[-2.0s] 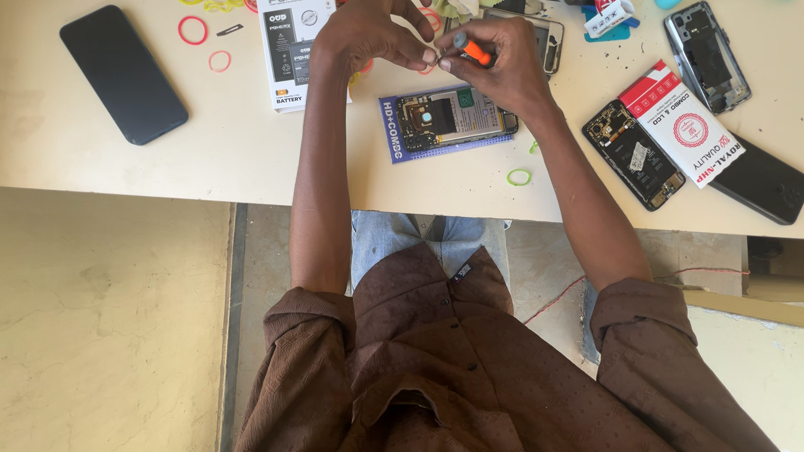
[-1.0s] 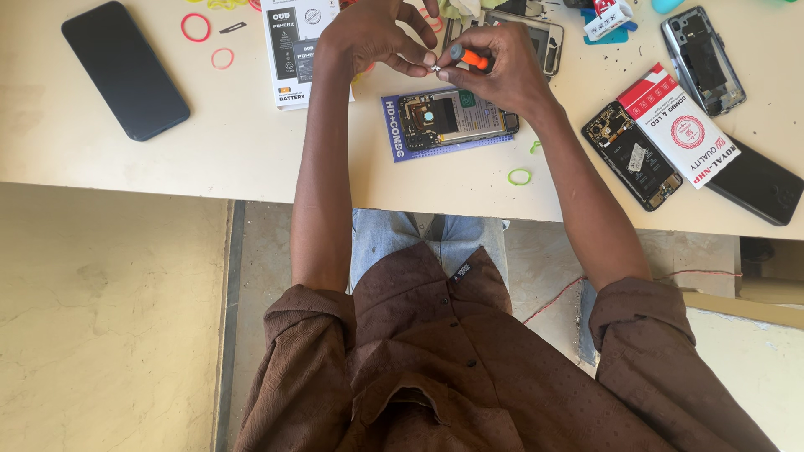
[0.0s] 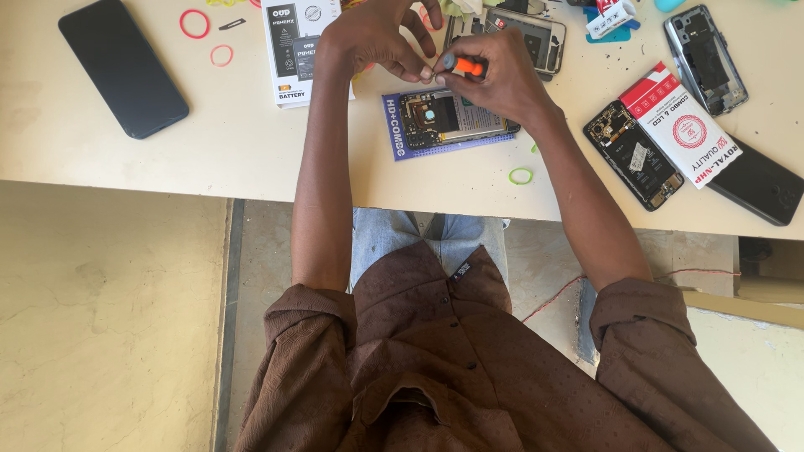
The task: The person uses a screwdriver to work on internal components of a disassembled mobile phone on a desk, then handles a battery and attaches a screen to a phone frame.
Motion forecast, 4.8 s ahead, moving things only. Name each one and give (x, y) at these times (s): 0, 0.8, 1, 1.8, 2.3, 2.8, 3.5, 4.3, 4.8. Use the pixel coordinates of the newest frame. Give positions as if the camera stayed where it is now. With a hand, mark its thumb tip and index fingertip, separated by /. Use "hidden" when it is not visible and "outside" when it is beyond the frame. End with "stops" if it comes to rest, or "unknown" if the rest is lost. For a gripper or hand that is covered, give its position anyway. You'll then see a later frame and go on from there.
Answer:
orange-handled screwdriver: (466, 65) (452, 83) (451, 81) (461, 73) (451, 72) (445, 77) stops
tiny metal bracket: (433, 75) (425, 94) (426, 92) (432, 84) (433, 88) (425, 94) stops
left hand: (425, 85)/(431, 25) (410, 93)/(425, 39) (409, 93)/(424, 40) (423, 82)/(429, 30) (409, 86)/(419, 40) (413, 89)/(425, 43) stops
right hand: (444, 79)/(442, 67) (438, 93)/(433, 79) (440, 92)/(435, 78) (443, 87)/(446, 71) (437, 89)/(440, 77) (432, 94)/(435, 83) (436, 95)/(439, 81) (434, 96)/(436, 80) (434, 95)/(434, 85)

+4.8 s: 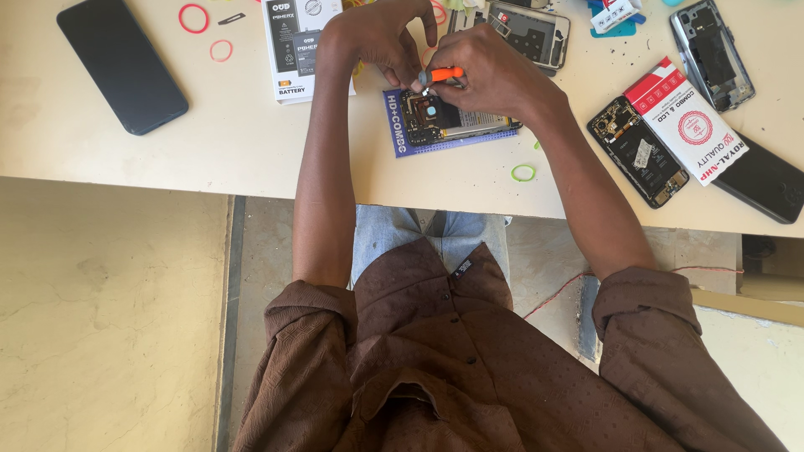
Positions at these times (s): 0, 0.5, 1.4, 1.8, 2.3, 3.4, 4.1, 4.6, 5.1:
orange-handled screwdriver: (443, 74) (448, 72) (449, 74) (451, 70) (470, 50) (484, 77) (527, 45) (528, 7) (502, 114)
opened phone with exposed battery: (459, 116) (459, 116) (459, 116) (459, 116) (459, 116) (453, 110) (472, 73) (467, 29) (394, 0)
left hand: (415, 90)/(426, 42) (416, 93)/(425, 41) (414, 95)/(424, 44) (414, 89)/(426, 41) (425, 14)/(416, 21) (441, 6)/(434, 12) (444, 14)/(443, 5) outside outside
right hand: (434, 91)/(434, 81) (432, 92)/(437, 78) (436, 94)/(436, 84) (436, 91)/(435, 79) (443, 65)/(443, 52) (471, 146)/(456, 77) (480, 113)/(485, 52) (456, 50)/(492, 8) (481, 79)/(472, 58)

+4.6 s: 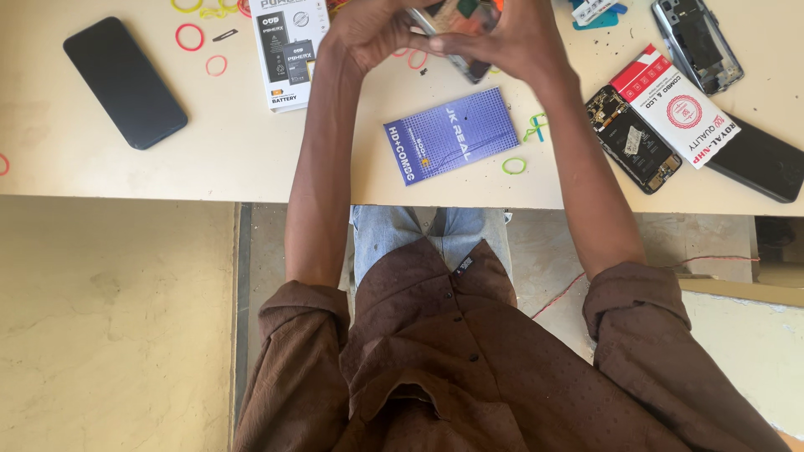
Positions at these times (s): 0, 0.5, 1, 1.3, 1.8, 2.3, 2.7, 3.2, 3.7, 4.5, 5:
orange-handled screwdriver: (495, 6) (471, 111) stops
opened phone with exposed battery: (455, 30) (386, 8) (409, 21) (405, 14) (403, 9) outside (423, 3) (422, 1) outside (429, 9) (443, 25)
silver phone housing frame: (498, 26) (498, 26) (500, 35) (512, 38) (529, 30) outside outside outside outside outside (454, 5)
right hand: (448, 52)/(482, 8) (475, 78)/(465, 58) (500, 86)/(501, 60) (500, 90)/(501, 54) (510, 66)/(512, 33) outside outside (442, 30)/outside (431, 39)/outside (456, 13)/outside (458, 9)/outside

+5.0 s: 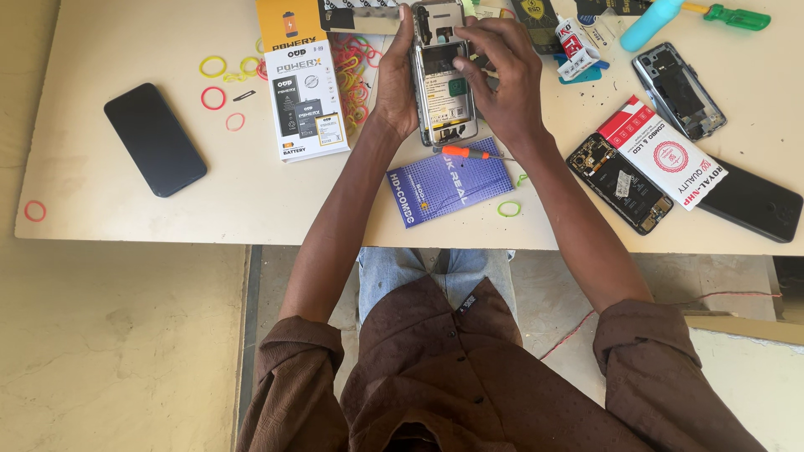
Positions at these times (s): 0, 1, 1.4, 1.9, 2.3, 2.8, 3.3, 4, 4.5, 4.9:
silver phone housing frame: (445, 73) (460, 77) (456, 80) (487, 77) (481, 80) (470, 85) (456, 85) stops
left hand: (400, 11)/(459, 18) (416, 13)/(462, 25) (431, 23)/(471, 34) (457, 50)/(462, 29) (466, 47)/(460, 32) (469, 53)/(465, 32) (422, 30)/(471, 37) (407, 21)/(456, 32) (423, 26)/(457, 39) (425, 26)/(464, 45)
right hand: (457, 61)/(458, 28) (461, 53)/(465, 37) (462, 55)/(467, 43) (484, 52)/(485, 33) (473, 50)/(476, 33) (482, 51)/(479, 38) (479, 51)/(480, 43) (469, 65)/(470, 53) (465, 63)/(463, 41) (457, 63)/(464, 49)

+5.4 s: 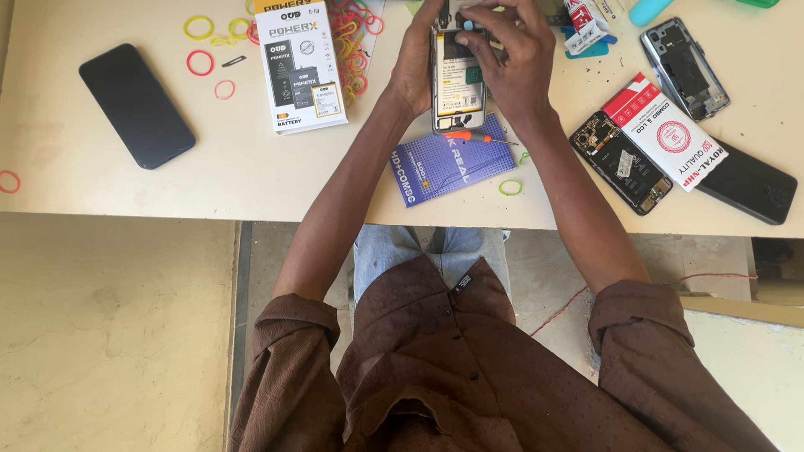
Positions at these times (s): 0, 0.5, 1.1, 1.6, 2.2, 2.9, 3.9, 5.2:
opened phone with exposed battery: (457, 65) (453, 48) (456, 50) (456, 50) (454, 51) (454, 55) (449, 51) (439, 43)
silver phone housing frame: (459, 64) (455, 46) (459, 47) (458, 48) (457, 50) (456, 52) (450, 50) (439, 43)
left hand: outside/(474, 23) outside outside outside outside outside outside/(454, 1) outside
right hand: (459, 34)/(466, 10) (465, 35)/(469, 4) (471, 28)/outside (461, 30)/outside (456, 33)/(463, 10) (456, 35)/(463, 14) (459, 35)/(451, 1) (444, 60)/(449, 22)

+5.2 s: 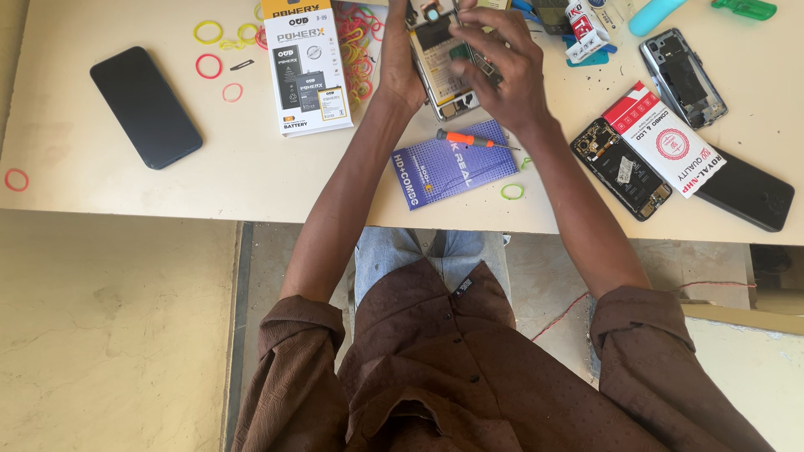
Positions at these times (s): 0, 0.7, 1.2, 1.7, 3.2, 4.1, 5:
opened phone with exposed battery: (442, 53) (425, 30) (431, 24) (461, 12) (485, 20) (458, 25) (447, 14)
silver phone housing frame: (442, 53) (425, 30) (431, 24) (458, 20) (488, 12) (462, 17) (448, 8)
left hand: outside/(445, 4) outside/(410, 5) outside outside (479, 39)/(478, 18) (444, 17)/outside (413, 16)/outside
right hand: (448, 70)/(453, 33) (482, 52)/(471, 51) (464, 58)/(457, 62) (486, 36)/(508, 29) (501, 14)/(520, 2) (481, 34)/(501, 12) (491, 42)/(523, 15)

